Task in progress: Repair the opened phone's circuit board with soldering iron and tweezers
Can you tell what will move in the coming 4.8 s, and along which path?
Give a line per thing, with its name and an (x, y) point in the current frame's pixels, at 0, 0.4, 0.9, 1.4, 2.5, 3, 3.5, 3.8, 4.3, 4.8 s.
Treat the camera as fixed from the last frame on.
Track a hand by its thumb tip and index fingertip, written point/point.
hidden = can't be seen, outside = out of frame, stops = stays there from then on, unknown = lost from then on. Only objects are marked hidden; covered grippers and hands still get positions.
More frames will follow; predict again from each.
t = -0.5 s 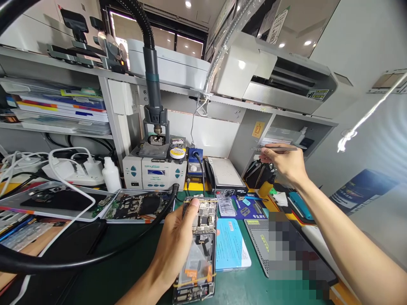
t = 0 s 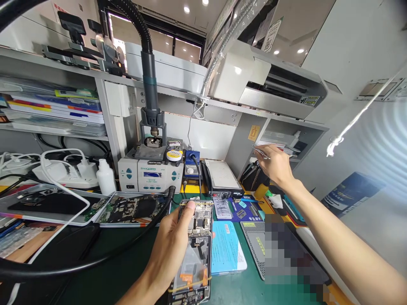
opened smartphone with exposed circuit board: (193, 252) (192, 252) (191, 249) (197, 248) (198, 249) (197, 250) (197, 249) (195, 251) (194, 256) (186, 260)
long metal tweezers: (265, 153) (267, 153) (260, 179) (245, 205) (246, 212) (245, 210) (245, 210) (247, 209) (246, 203) (245, 204)
left hand: (198, 201)/(201, 219) (197, 202)/(203, 216) (196, 198)/(200, 219) (198, 207)/(206, 217) (210, 214)/(210, 216) (206, 210)/(207, 212) (205, 210)/(205, 213) (200, 211)/(204, 217) (199, 214)/(199, 216) (187, 219)/(177, 206)
right hand: (257, 153)/(253, 149) (259, 151)/(256, 149) (252, 175)/(249, 177) (239, 203)/(239, 208) (236, 214)/(235, 215) (236, 213)/(234, 209) (237, 212)/(236, 209) (241, 210)/(240, 206) (241, 203)/(242, 201) (241, 204)/(240, 202)

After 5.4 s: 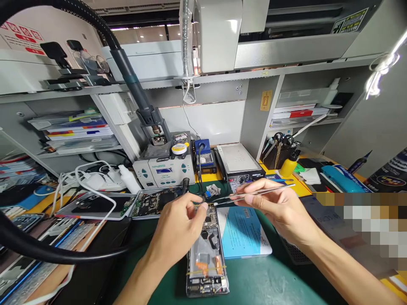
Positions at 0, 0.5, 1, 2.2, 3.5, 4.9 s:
long metal tweezers: (251, 193) (254, 195) (266, 199) (264, 199) stops
left hand: (206, 204)/(203, 206) (212, 203)/(211, 212) (217, 206)/(218, 207) (216, 204)/(219, 204) (214, 203)/(215, 199) (215, 202)/(215, 208)
right hand: (246, 197)/(246, 194) (249, 198)/(247, 196) (255, 203)/(255, 202) (254, 205)/(253, 204) (252, 205)/(250, 205) (252, 204)/(252, 202)

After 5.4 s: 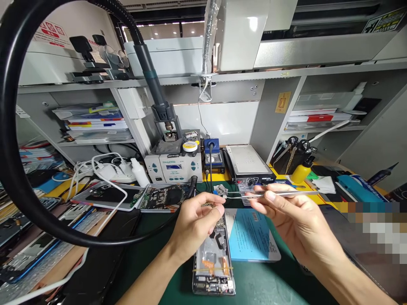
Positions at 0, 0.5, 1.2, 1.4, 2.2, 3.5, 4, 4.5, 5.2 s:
opened smartphone with exposed circuit board: (212, 248) (212, 248) (212, 248) (212, 248) (212, 248) (215, 243) (231, 229) (219, 231) (219, 227)
long metal tweezers: (270, 195) (268, 197) (270, 201) (268, 197) (264, 192) (281, 187) (283, 185) (288, 206) (271, 213)
left hand: (225, 206)/(224, 205) (223, 199)/(222, 209) (224, 202)/(222, 211) (224, 200)/(225, 209) (205, 200)/(202, 197) (212, 252)/(214, 223) (244, 225)/(233, 208) (229, 225)/(228, 216) (232, 220)/(232, 213)
right hand: (266, 192)/(266, 187) (263, 195)/(262, 190) (261, 198)/(259, 197) (261, 194)/(260, 191) (261, 188)/(258, 183) (285, 185)/(276, 175) (285, 180)/(274, 176) (270, 205)/(268, 200) (266, 205)/(256, 211)

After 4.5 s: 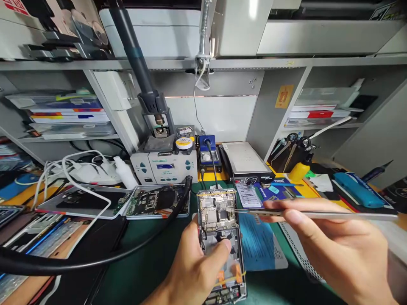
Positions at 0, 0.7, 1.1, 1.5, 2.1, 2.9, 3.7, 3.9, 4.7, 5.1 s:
long metal tweezers: (305, 214) (288, 225) (290, 226) (290, 226) (290, 226) (293, 229) (294, 233) stops
left hand: (232, 236)/(230, 224) (236, 231)/(234, 220) (237, 232)/(234, 221) (237, 231)/(234, 221) (237, 232)/(235, 221) (237, 233)/(234, 221) (237, 235)/(235, 222) (235, 235)/(235, 222) (235, 236)/(239, 224) (233, 237)/(235, 224)
right hand: (282, 212)/(280, 208) (280, 214)/(268, 222) (277, 221)/(264, 221) (276, 219)/(264, 220) (276, 221)/(264, 220) (276, 224)/(268, 224) (275, 228)/(271, 228) (275, 229)/(269, 228) stops

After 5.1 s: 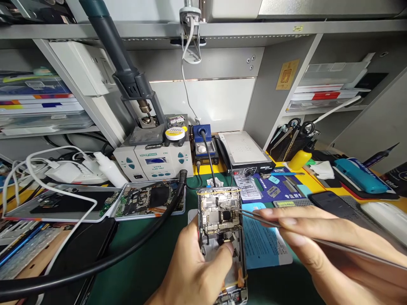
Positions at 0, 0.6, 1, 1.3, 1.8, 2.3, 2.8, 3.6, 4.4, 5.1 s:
long metal tweezers: (309, 236) (295, 196) (291, 194) (302, 230) (306, 233) (308, 235) (308, 235) (322, 217) (299, 192) (296, 191)
left hand: (234, 238)/(236, 222) (240, 237)/(237, 227) (238, 237)/(236, 223) (236, 235)/(235, 221) (234, 233)/(229, 229) (233, 233)/(231, 224) (230, 235)/(228, 222) (232, 236)/(230, 226) (235, 246)/(239, 238) (234, 245)/(240, 229)
right hand: (285, 233)/(277, 232) (277, 200)/(272, 193) (270, 199)/(267, 195) (264, 227)/(264, 219) (268, 223)/(261, 226) (267, 227)/(264, 226) (272, 223)/(270, 226) (285, 207)/(284, 208) (283, 185)/(281, 194) (284, 182)/(283, 191)

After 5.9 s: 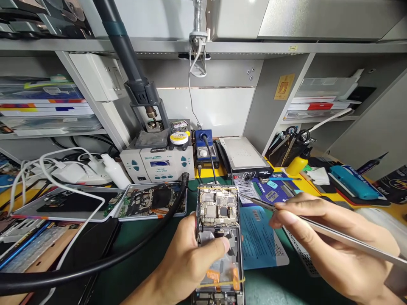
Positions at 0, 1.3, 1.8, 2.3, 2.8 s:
long metal tweezers: (310, 225) (309, 241) (321, 209) (314, 230) (277, 258)
left hand: (233, 239)/(235, 231) (232, 237)/(231, 234) (235, 237)/(223, 235) (232, 238)/(227, 236) (231, 236)/(237, 228)
right hand: (284, 215)/(281, 220) (274, 225)/(264, 219) (281, 202)/(277, 202) (272, 219)/(264, 215) (267, 243)/(248, 232)

